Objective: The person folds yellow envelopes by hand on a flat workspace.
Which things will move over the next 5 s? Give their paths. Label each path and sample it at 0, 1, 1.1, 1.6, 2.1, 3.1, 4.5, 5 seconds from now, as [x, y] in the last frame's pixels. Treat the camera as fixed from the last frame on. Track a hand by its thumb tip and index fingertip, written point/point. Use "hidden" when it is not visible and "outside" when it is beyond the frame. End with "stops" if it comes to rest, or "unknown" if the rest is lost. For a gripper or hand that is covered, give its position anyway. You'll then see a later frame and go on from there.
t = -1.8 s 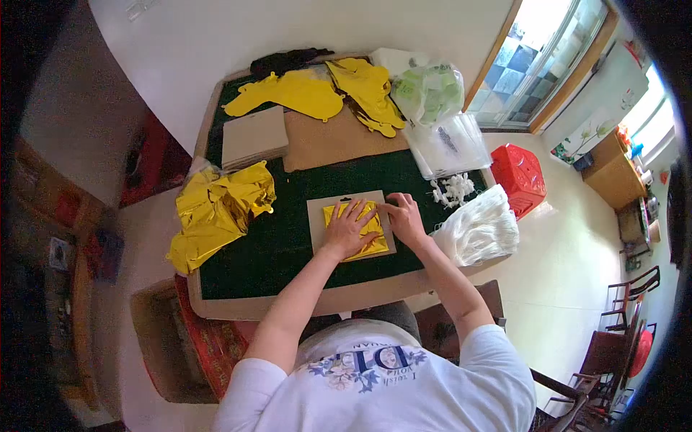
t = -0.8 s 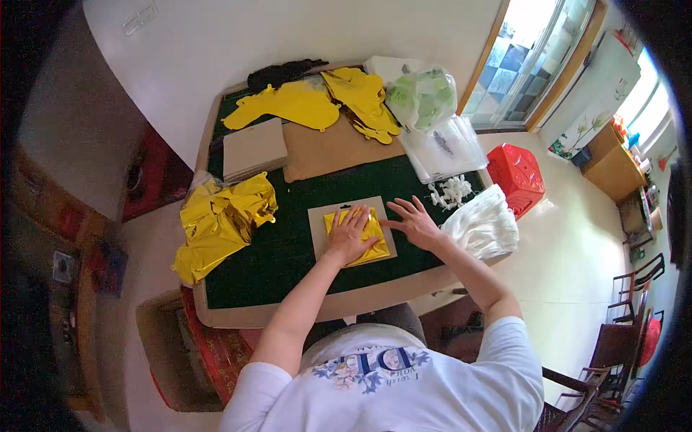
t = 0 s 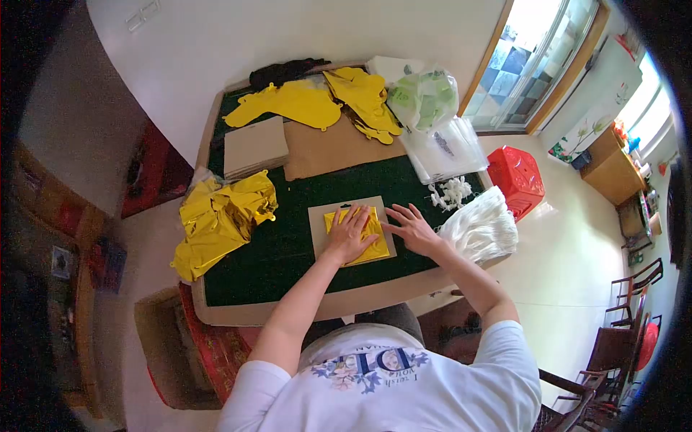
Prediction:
right hand: [404, 234]/[381, 225] [384, 227]/[375, 206] [385, 223]/[378, 204] [398, 238]/[383, 226] [407, 246]/[385, 233] [402, 253]/[388, 247] [374, 226]/[374, 207] [375, 225]/[375, 208]

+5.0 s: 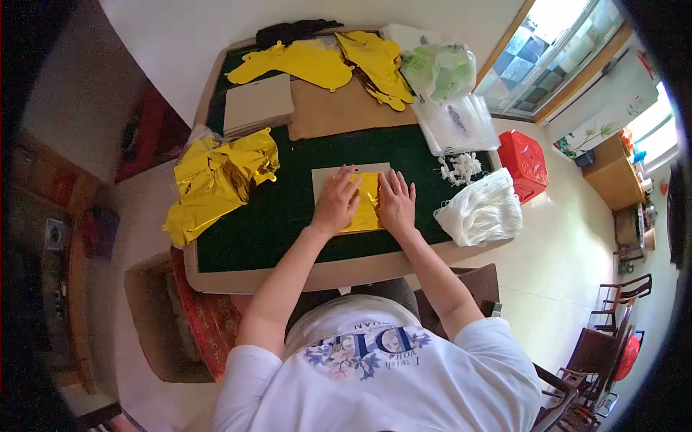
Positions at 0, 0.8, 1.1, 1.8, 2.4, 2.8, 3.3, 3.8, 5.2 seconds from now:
left hand: [357, 197]/[360, 179] [338, 229]/[329, 215] [353, 214]/[347, 195] [352, 202]/[348, 182] [324, 185]/[318, 178] [330, 192]/[323, 179] [355, 201]/[336, 175] stops

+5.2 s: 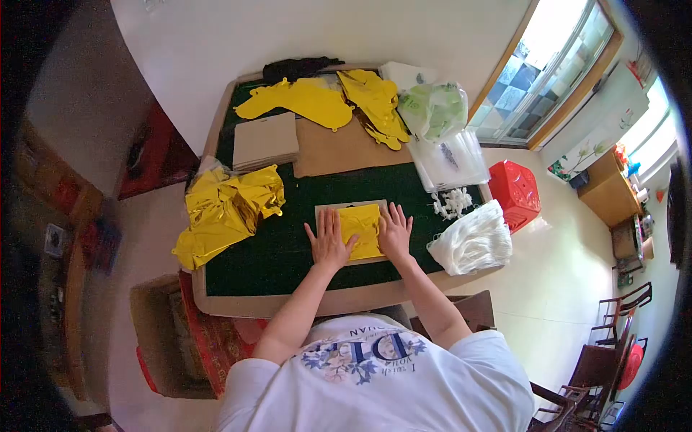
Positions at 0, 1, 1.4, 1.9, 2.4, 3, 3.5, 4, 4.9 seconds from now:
folded gold foil balloon: [357, 232] [361, 230] [360, 231] [364, 231] [360, 240] [357, 213] [359, 219] [359, 219] [353, 220]
left hand: [355, 235]/[335, 210] [363, 235]/[362, 211] [375, 235]/[374, 212] [374, 229]/[370, 207] [331, 228]/[339, 211] [329, 220]/[326, 201] [323, 226]/[325, 212] [341, 225]/[342, 215] [330, 237]/[330, 231]
right hand: [381, 221]/[383, 206] [396, 228]/[394, 226] [394, 244]/[388, 234] [396, 246]/[394, 237] [390, 252]/[382, 237] [379, 186]/[378, 189] [390, 204]/[388, 193] [382, 218]/[377, 203] [359, 224]/[354, 210]

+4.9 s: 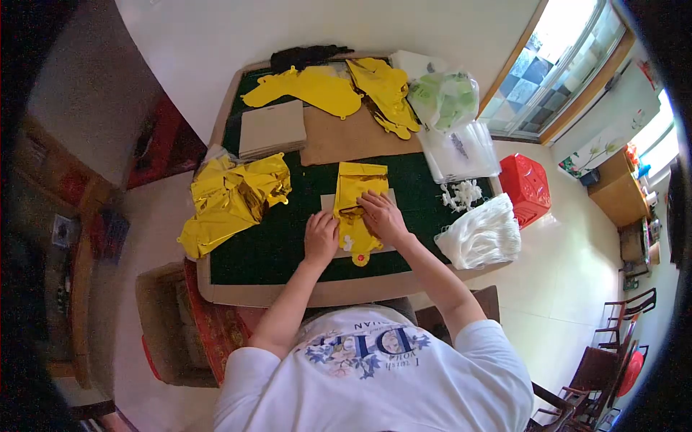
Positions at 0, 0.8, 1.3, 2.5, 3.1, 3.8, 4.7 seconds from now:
left hand: [336, 227]/[336, 220] [342, 232]/[342, 226] [332, 175]/[333, 176] [333, 169]/[334, 169] [334, 210]/[341, 200] [339, 202]/[340, 195] [343, 194]/[338, 187]

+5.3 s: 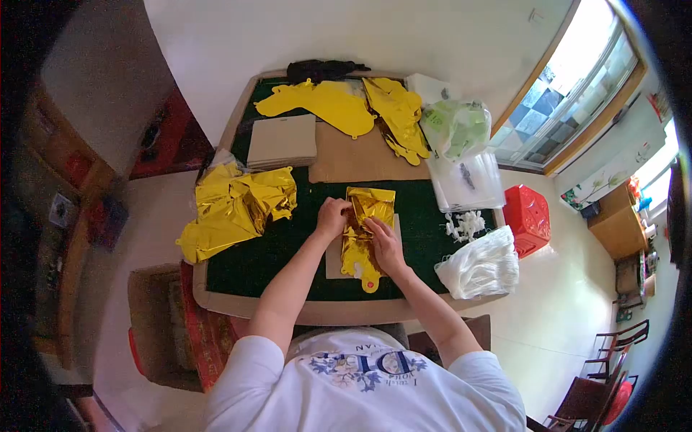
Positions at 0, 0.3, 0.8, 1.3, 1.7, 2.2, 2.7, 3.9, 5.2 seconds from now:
left hand: [348, 210]/[351, 205] [350, 216]/[352, 206] [352, 214]/[351, 207] [351, 222]/[352, 216] [344, 212]/[343, 204] [344, 210]/[340, 200] [344, 196]/[337, 188] [346, 186]/[342, 182] [344, 187]/[343, 182]
right hand: [376, 235]/[368, 220] [376, 235]/[370, 219] [376, 234]/[370, 220] [372, 236]/[368, 225] [366, 243]/[362, 230] stops

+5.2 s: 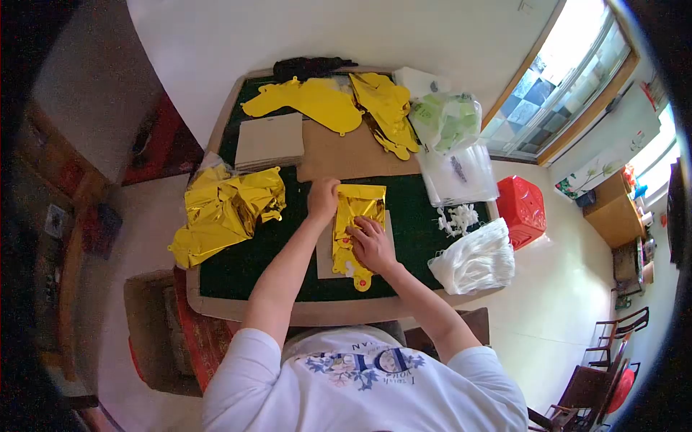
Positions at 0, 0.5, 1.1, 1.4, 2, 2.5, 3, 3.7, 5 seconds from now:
left hand: [333, 185]/[331, 180] [347, 208]/[348, 196] [337, 185]/[336, 181] [337, 179]/[338, 182] [339, 182]/[338, 183] [332, 214]/[334, 206] [338, 220]/[337, 206] [339, 226]/[339, 213] [339, 226]/[341, 213]

